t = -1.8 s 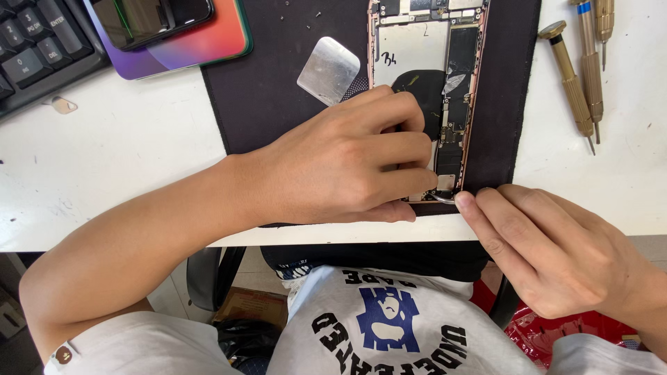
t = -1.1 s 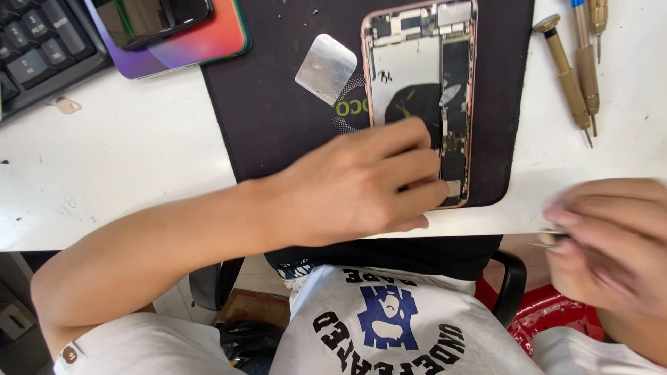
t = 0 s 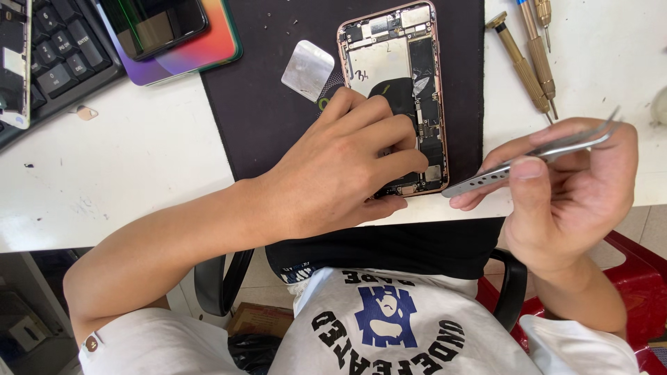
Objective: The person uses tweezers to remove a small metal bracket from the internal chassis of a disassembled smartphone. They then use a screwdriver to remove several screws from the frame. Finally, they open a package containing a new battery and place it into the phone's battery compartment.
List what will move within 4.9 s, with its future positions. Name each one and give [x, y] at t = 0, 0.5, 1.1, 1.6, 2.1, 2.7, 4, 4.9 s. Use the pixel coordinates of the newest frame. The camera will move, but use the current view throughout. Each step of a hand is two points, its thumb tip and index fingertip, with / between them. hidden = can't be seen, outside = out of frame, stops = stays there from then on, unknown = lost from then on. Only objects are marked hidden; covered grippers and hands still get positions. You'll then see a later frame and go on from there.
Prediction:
curved metal tweezers: [532, 159] [524, 199] [470, 203] [443, 196] [436, 194] [436, 194] [441, 189] [435, 192]
right hand: [523, 158]/[539, 138] [498, 190]/[536, 177] [470, 195]/[474, 165] [453, 198]/[452, 191] [452, 198]/[447, 187] [453, 203]/[446, 191] [460, 199]/[450, 184] [452, 200]/[445, 189]

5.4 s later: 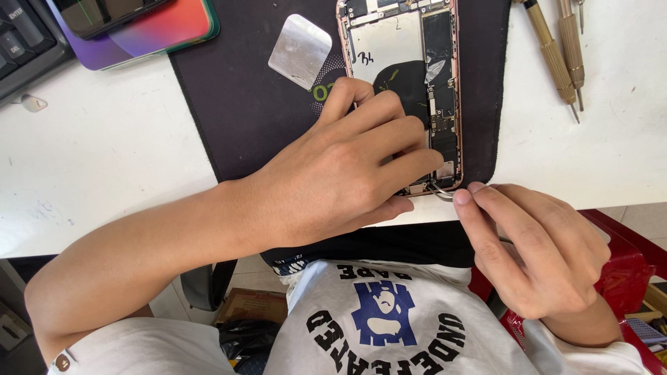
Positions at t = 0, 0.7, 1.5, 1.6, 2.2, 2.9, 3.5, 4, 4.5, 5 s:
curved metal tweezers: [449, 197] [489, 231] [454, 216] [455, 216] [453, 216] [462, 219] [461, 216] [460, 214] [478, 211] [473, 215]
left hand: [408, 216]/[436, 166] [406, 215]/[436, 166] [403, 215]/[436, 165] [404, 214]/[436, 166] [405, 214]/[433, 169] [403, 210]/[428, 174] [407, 212]/[422, 179] [404, 214]/[423, 182] [405, 216]/[428, 188] [408, 225]/[428, 189]
right hand: [465, 202]/[458, 193] [454, 221]/[458, 205] [460, 229]/[464, 202] [459, 228]/[464, 200] [461, 227]/[460, 197] [469, 215]/[472, 192] [469, 215]/[470, 191] [467, 215]/[473, 192] [474, 218]/[484, 199] [429, 197]/[456, 184]

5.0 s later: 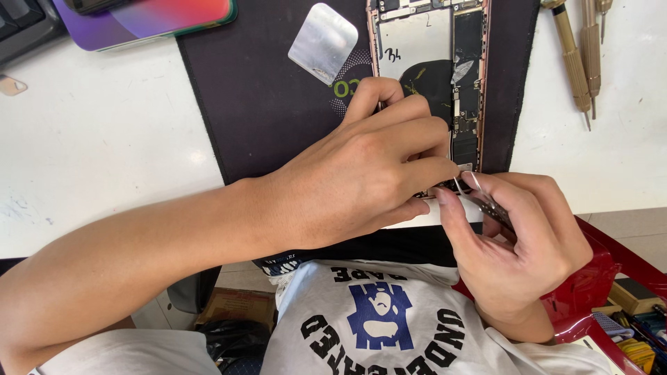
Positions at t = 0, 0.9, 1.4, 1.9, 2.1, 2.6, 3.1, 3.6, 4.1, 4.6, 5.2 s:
curved metal tweezers: [492, 209] [503, 210] [507, 207] [498, 213] [499, 212] [503, 219] [493, 239] [462, 232] [463, 232] [463, 230] [464, 225]
left hand: [430, 219]/[455, 182] [418, 206]/[428, 197] [419, 190]/[416, 178] [427, 184]/[430, 171] [428, 186]/[429, 173] [432, 192]/[457, 164] [432, 193]/[456, 167] [425, 198]/[430, 186] [412, 198]/[429, 179] [427, 198]/[444, 162] [419, 191]/[442, 168]
right hand: [446, 192]/[475, 178] [469, 185]/[477, 169] [474, 186]/[480, 167] [463, 189]/[476, 178] [463, 190]/[474, 179] [462, 192]/[477, 177] [477, 211]/[480, 199] [456, 204]/[454, 195] [458, 216]/[455, 196] [458, 212]/[452, 194] [466, 210]/[459, 187]

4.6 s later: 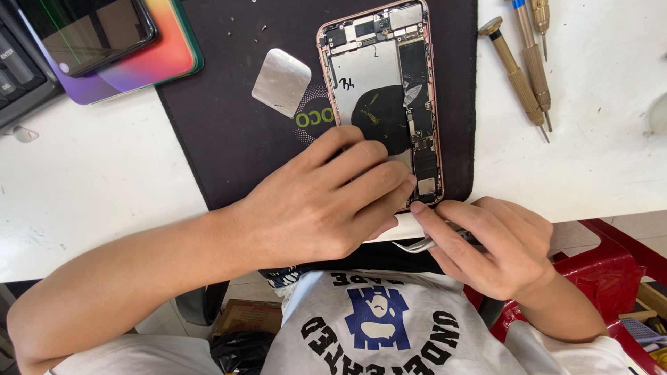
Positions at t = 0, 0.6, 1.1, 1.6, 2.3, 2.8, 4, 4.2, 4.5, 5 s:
curved metal tweezers: [434, 242] [434, 237] [485, 245] [444, 214] [427, 212] stops
left hand: [388, 217]/[399, 183] [380, 210]/[397, 189] [374, 212]/[408, 191] [381, 215]/[405, 187] [378, 206]/[405, 185] [381, 202]/[409, 184] [376, 209]/[403, 188] [376, 209]/[403, 188] [378, 210]/[405, 187] [382, 218]/[404, 190]
right hand: [432, 223]/[420, 208] [439, 221]/[426, 201] [458, 216]/[465, 194] [475, 235]/[460, 208] [458, 228]/[440, 209] [460, 229]/[439, 208] [468, 236]/[445, 205] [466, 232]/[442, 207] [470, 231]/[442, 205] [473, 236]/[442, 205]

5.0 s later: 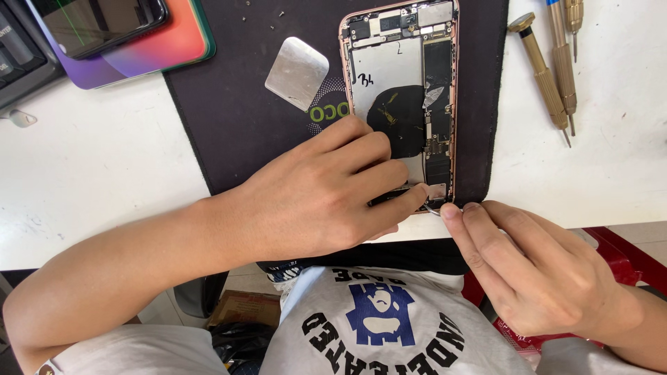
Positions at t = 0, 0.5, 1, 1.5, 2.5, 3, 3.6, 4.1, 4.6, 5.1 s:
curved metal tweezers: [437, 211] [437, 210] [438, 209] [438, 210] [466, 217] [484, 220] [652, 240] [637, 263] hidden hidden
brass screwdriver with blue band: [564, 63] [564, 63] [564, 63] [564, 63] [564, 63] [564, 63] [564, 63] [564, 63] [564, 63] outside
open rose-gold smartphone chassis: [401, 106] [402, 106] [403, 105] [402, 104] [402, 106] [397, 104] [411, 127] stops
left hand: [395, 217]/[419, 190] [397, 215]/[418, 190] [396, 210]/[418, 186] [399, 205]/[424, 179] [384, 221]/[409, 208] [397, 216]/[413, 205] [395, 213]/[407, 195] [367, 191]/[367, 179] [370, 170]/[381, 149] [207, 31]/[178, 30]
right hand: [486, 240]/[455, 207] [491, 242]/[460, 205] [486, 236]/[460, 205] [470, 234]/[457, 204] [495, 232]/[480, 214] [495, 230]/[480, 213] [555, 187]/[575, 165] [538, 115]/[558, 106] [595, 92]/[595, 78] [663, 2]/outside

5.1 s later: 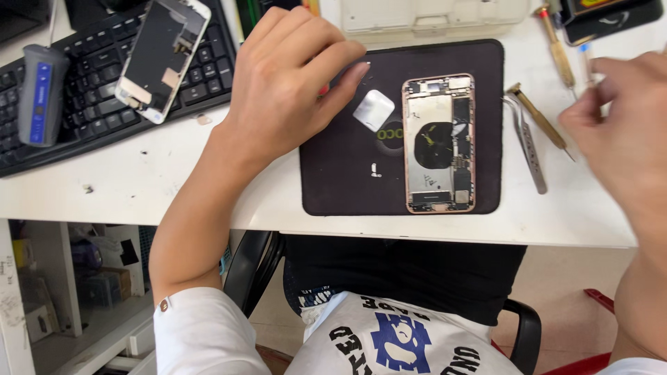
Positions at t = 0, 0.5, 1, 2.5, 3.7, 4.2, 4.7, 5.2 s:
brass screwdriver with black band: [540, 120] [540, 120] [540, 120] [540, 120] [541, 145] [530, 145] [524, 149] [553, 190]
brass screwdriver with blue band: [590, 71] [445, 20] [424, 31] [543, 62] [562, 68] stops
left hand: [353, 65]/[349, 60] [340, 54]/[338, 45] [349, 59]/[343, 51] [406, 110]/[392, 101] [442, 160]/[438, 150] [444, 161]/[439, 153] [441, 162]/[439, 152] [435, 194]/[438, 175]
right hand: [585, 84]/[599, 66] [422, 20]/outside [407, 39]/[432, 9] [538, 84]/[540, 41] [503, 150]/[626, 89] [496, 150]/[596, 97] [489, 152]/[580, 105] [521, 192]/[618, 161]

